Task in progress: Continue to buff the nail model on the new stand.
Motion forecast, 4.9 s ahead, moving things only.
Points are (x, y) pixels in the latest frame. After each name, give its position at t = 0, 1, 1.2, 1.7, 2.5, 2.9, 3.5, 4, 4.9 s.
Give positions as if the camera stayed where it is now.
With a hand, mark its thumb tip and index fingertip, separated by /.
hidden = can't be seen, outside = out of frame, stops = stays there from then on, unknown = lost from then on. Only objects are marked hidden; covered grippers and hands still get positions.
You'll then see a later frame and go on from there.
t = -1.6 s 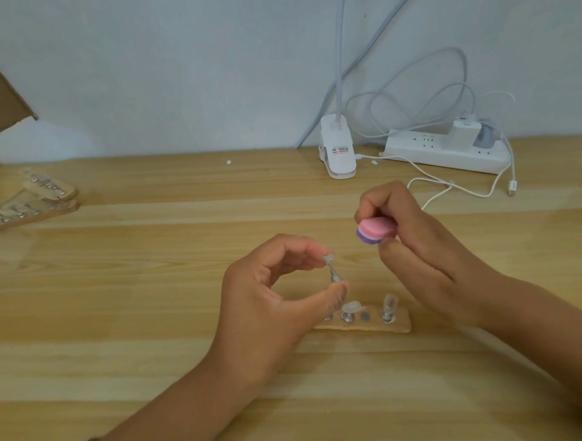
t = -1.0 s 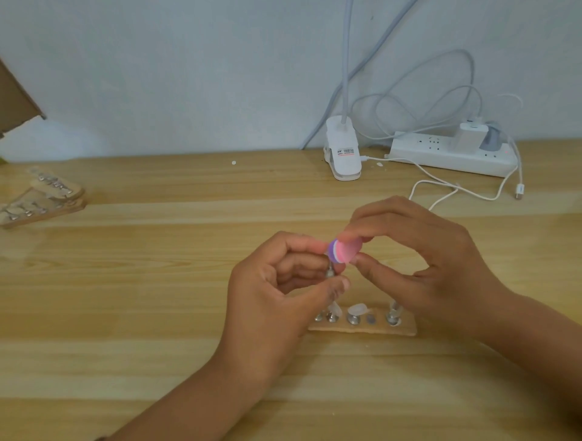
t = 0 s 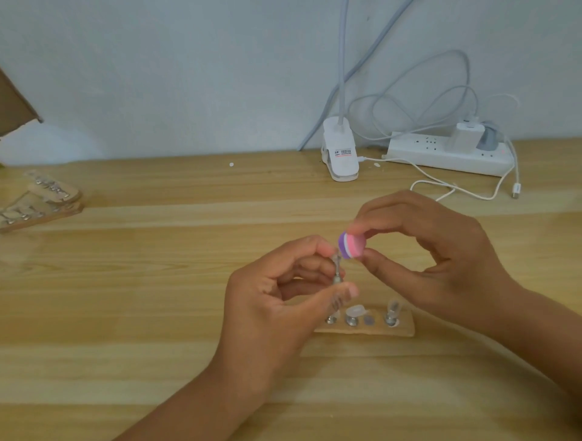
pink and purple nail buffer: (352, 245) (345, 261) (358, 251) (343, 262) (341, 252) (344, 260) (337, 272) (407, 222) (406, 262)
small metal nail stand: (337, 272) (342, 284) (334, 275) (343, 284) hidden hidden hidden hidden (348, 285)
translucent false nail tip: (336, 256) (334, 259) (333, 259) hidden hidden hidden hidden (339, 268) (350, 273)
left hand: (360, 289)/(346, 250) (368, 296)/(357, 254) (356, 289)/(338, 248) (365, 295)/(353, 253) (333, 266)/(341, 250) (336, 271)/(345, 255) (340, 274)/(351, 266) (338, 275)/(345, 263) (363, 298)/(346, 277)
right hand: (360, 247)/(353, 234) (356, 248)/(344, 235) (371, 240)/(357, 232) (357, 249)/(343, 235) (358, 250)/(337, 231) (359, 253)/(337, 239) (355, 256)/(332, 244) (407, 233)/(396, 222) (354, 283)/(347, 274)

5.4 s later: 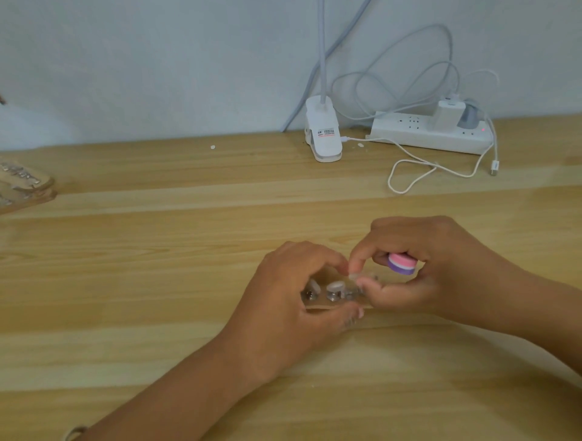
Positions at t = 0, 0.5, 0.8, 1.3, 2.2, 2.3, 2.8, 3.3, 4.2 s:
pink and purple nail buffer: (402, 263) (424, 238) (425, 236) (428, 231) (423, 259) (416, 265) (407, 281) (391, 286) (431, 272)
small metal nail stand: (350, 294) (352, 268) (354, 251) (366, 282) (363, 290) (362, 290) (359, 293) stops
translucent false nail tip: (355, 277) (372, 249) (371, 246) (375, 241) (373, 278) (368, 281) (362, 287) (361, 290) (364, 287)
left hand: (370, 309)/(357, 273) (360, 282)/(365, 278) (355, 249)/(362, 248) (368, 284)/(377, 274) (378, 299)/(373, 292) (377, 298)/(369, 294) (382, 299)/(368, 291) (377, 299)/(370, 298) (373, 308)/(364, 293)
right hand: (360, 286)/(353, 282) (375, 260)/(372, 254) (374, 259)/(373, 253) (379, 252)/(378, 247) (370, 290)/(373, 280) (369, 293)/(368, 288) (360, 301)/(357, 298) (366, 288)/(373, 293) (379, 300)/(377, 285)

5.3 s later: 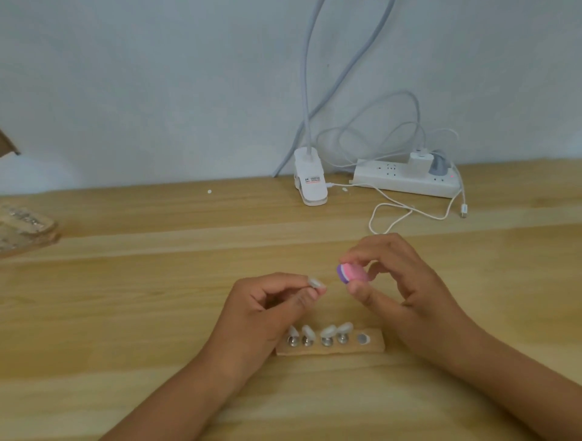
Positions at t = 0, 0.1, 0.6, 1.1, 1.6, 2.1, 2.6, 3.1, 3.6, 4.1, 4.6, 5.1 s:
pink and purple nail buffer: (352, 273) (345, 274) (319, 294) (326, 286) (329, 285) (327, 281) (329, 286) (324, 295) (328, 284) (325, 288) (322, 292) (335, 280)
metal nail stand with false nail: (316, 285) (317, 288) hidden hidden hidden hidden hidden hidden hidden hidden (319, 307) (319, 295)
left hand: (316, 295)/(326, 289) (317, 295)/(326, 290) (328, 292)/(330, 300) (324, 299)/(335, 298) (322, 295)/(333, 292) (322, 295)/(335, 290) (321, 293)/(334, 289) (321, 293)/(334, 291) (316, 291)/(333, 291) (317, 293)/(334, 292) (320, 296)/(337, 299) (319, 299)/(336, 306)
right hand: (344, 282)/(339, 263) (343, 283)/(332, 260) (331, 291)/(310, 273) (335, 288)/(318, 269) (334, 290)/(320, 268) (336, 284)/(320, 262) (340, 288)/(322, 270) (335, 291)/(320, 275) (341, 282)/(327, 267) (337, 286)/(325, 273) (339, 287)/(322, 280) (348, 279)/(335, 272)

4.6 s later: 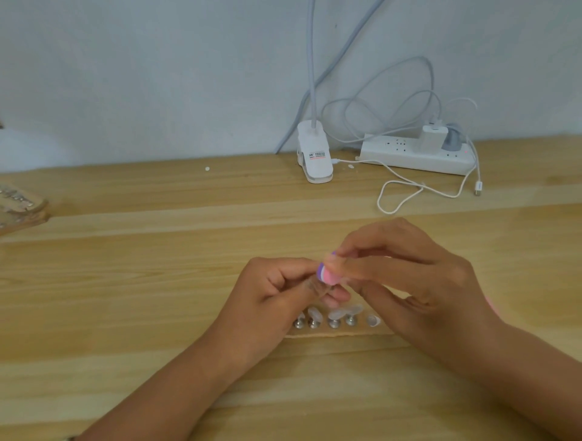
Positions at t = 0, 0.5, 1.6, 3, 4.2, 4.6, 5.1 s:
pink and purple nail buffer: (330, 272) (344, 260) (331, 279) (341, 283) (341, 274) (341, 272) (352, 257)
metal nail stand with false nail: (328, 288) (328, 275) hidden hidden hidden hidden (332, 276)
left hand: (329, 276)/(346, 279) (327, 279)/(345, 287) (329, 279)/(336, 292) (332, 279)/(350, 279) (331, 282)/(346, 296) (332, 279)/(349, 292) (332, 276)/(348, 288)
right hand: (349, 267)/(331, 259) (358, 259)/(345, 250) (354, 273)/(325, 257) (363, 270)/(343, 252) (355, 270)/(340, 253) (355, 269)/(344, 249) (361, 260)/(353, 245)

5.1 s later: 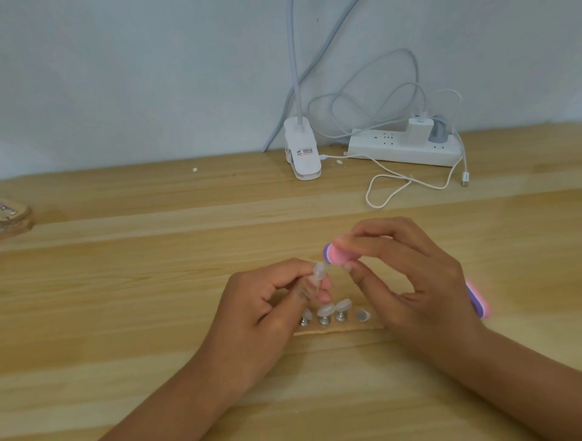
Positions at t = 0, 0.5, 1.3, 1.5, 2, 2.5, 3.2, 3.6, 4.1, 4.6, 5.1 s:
pink and purple nail buffer: (339, 253) (324, 275) (323, 274) (329, 260) (329, 261) (332, 260) (327, 276) (317, 294) (319, 294) (324, 280) (332, 268)
left hand: (319, 272)/(335, 284) (319, 270)/(338, 280) (323, 276)/(338, 275) (320, 275)/(335, 276) (319, 276)/(332, 280) (321, 275)/(336, 279) (323, 280)/(337, 277) (327, 281)/(334, 273) (322, 285)/(334, 287) (326, 283)/(330, 292) (318, 278)/(330, 271)
right hand: (348, 256)/(339, 240) (341, 266)/(332, 250) (349, 267)/(324, 250) (348, 265)/(329, 244) (346, 262)/(329, 244) (344, 260)/(333, 243) (353, 268)/(325, 250) (352, 272)/(311, 268) (350, 271)/(315, 268) (351, 264)/(321, 254) (355, 261)/(330, 248)

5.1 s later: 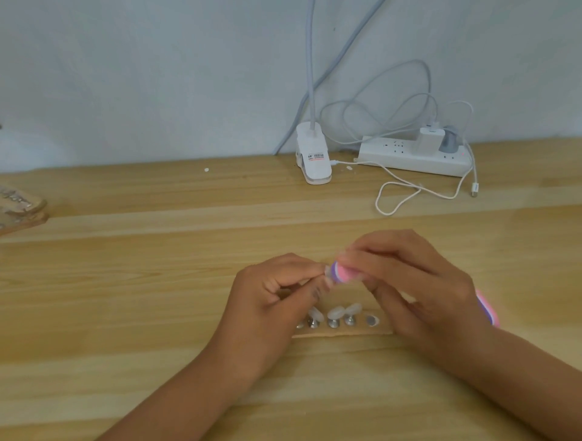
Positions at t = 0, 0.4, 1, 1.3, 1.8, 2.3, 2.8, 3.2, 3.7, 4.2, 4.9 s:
pink and purple nail buffer: (344, 271) (338, 282) (343, 278) (343, 279) (344, 276) (360, 251) (339, 279) (329, 299) (331, 294) (340, 277) (339, 283)
left hand: (329, 281)/(341, 274) (329, 279)/(342, 270) (329, 276)/(344, 271) (327, 276)/(345, 274) (331, 276)/(354, 289) (333, 278)/(349, 284) (332, 277)/(346, 288) (338, 284)/(356, 285) (338, 278)/(352, 282) (338, 275)/(347, 282) (327, 271)/(347, 281)
right hand: (366, 266)/(342, 251) (364, 268)/(338, 254) (361, 269)/(344, 254) (362, 270)/(345, 256) (367, 261)/(342, 254) (382, 248)/(362, 234) (369, 261)/(337, 250) (357, 276)/(321, 274) (362, 274)/(327, 267) (360, 266)/(338, 252) (358, 274)/(341, 257)

